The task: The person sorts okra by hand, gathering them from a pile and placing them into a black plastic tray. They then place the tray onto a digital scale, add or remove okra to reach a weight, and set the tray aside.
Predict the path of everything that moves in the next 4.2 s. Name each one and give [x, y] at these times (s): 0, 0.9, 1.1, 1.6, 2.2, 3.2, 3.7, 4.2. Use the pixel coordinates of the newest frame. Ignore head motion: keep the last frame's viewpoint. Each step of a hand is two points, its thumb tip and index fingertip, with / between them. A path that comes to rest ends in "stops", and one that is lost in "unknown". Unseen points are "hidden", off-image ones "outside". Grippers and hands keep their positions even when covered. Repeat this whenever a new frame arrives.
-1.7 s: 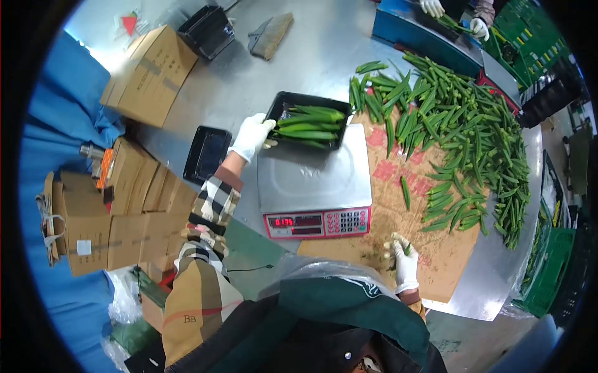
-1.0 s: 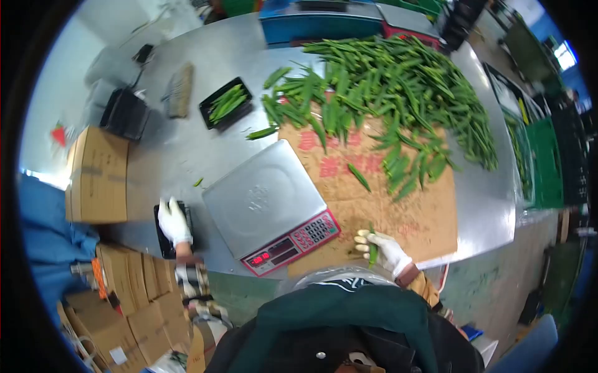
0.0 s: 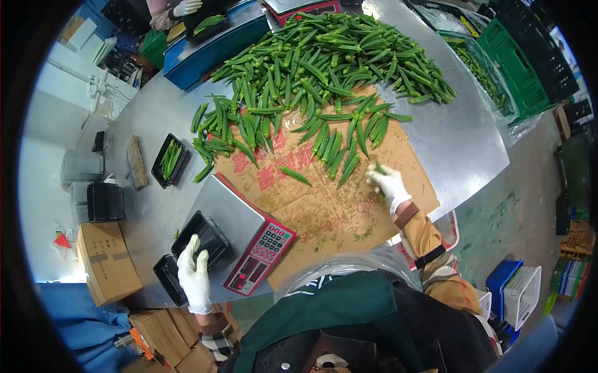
bunch of okra: [322, 142] [308, 146] [317, 135] [331, 152] [349, 157] [302, 175] [298, 189] [321, 208]
handful of okra: [379, 182] [390, 136] [387, 128] [373, 128] [373, 141] [333, 159] [347, 171] [352, 192]
left hand: [205, 253]/[196, 237] [309, 158]/[304, 148] [327, 147]/[318, 140] [333, 161]/[323, 146] [351, 166]/[340, 158] [309, 167]/[314, 158] [298, 179]/[307, 163] [295, 185]/[327, 184]
right hand: [369, 173]/[369, 169] [384, 146]/[394, 140] [378, 138]/[388, 133] [368, 140]/[379, 130] [369, 153]/[375, 138] [341, 155]/[332, 149] [358, 167]/[351, 161] [345, 200]/[335, 188]

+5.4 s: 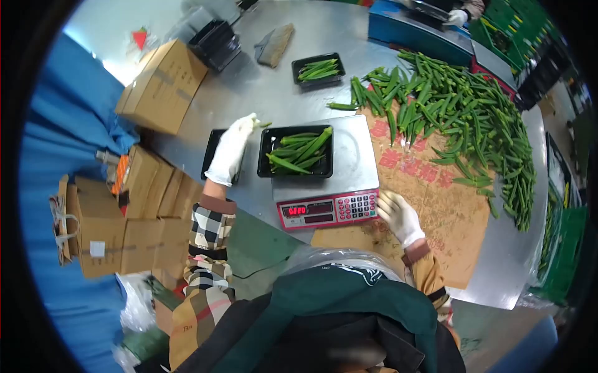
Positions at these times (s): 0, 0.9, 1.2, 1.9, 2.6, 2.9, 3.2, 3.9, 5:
black plastic tray: [296, 152] [299, 152] [290, 114] [317, 76] [312, 67] stops
black plastic tray: [219, 156] [219, 156] [219, 156] [219, 156] [225, 156] [207, 144] [290, 145] stops
bunch of okra: [299, 152] [299, 152] [292, 114] [316, 75] [313, 66] stops
loose heap of okra: hidden hidden hidden hidden hidden hidden hidden [480, 145] [470, 159]
left hand: [250, 124]/[254, 117] [270, 156]/[262, 149] [265, 128]/[268, 129] [294, 78]/[297, 79] [238, 160]/[238, 159] [214, 148]/[215, 145] [289, 168]/[290, 162] [478, 104]/[469, 110] [490, 153]/[477, 141]
right hand: [396, 194]/[385, 191] [404, 225]/[401, 222] [403, 225]/[400, 222] [401, 227]/[399, 225] [400, 226]/[396, 225] [396, 224]/[394, 223] [414, 220]/[410, 218] [498, 183]/[485, 183] [484, 153]/[469, 149]

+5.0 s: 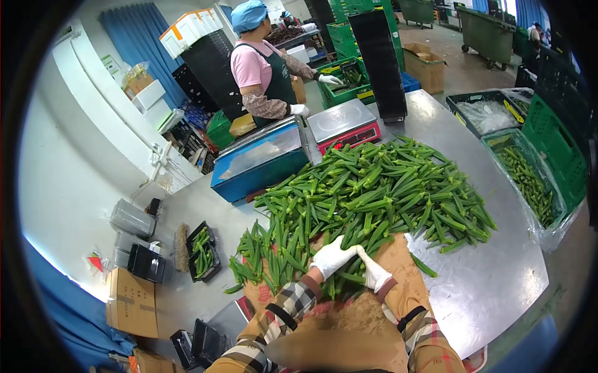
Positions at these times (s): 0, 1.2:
loose heap of okra: [348, 266] [363, 323]
left hand: [359, 247]/[347, 239] [348, 360]/[349, 341]
right hand: [359, 246]/[348, 250] [365, 351]/[360, 334]

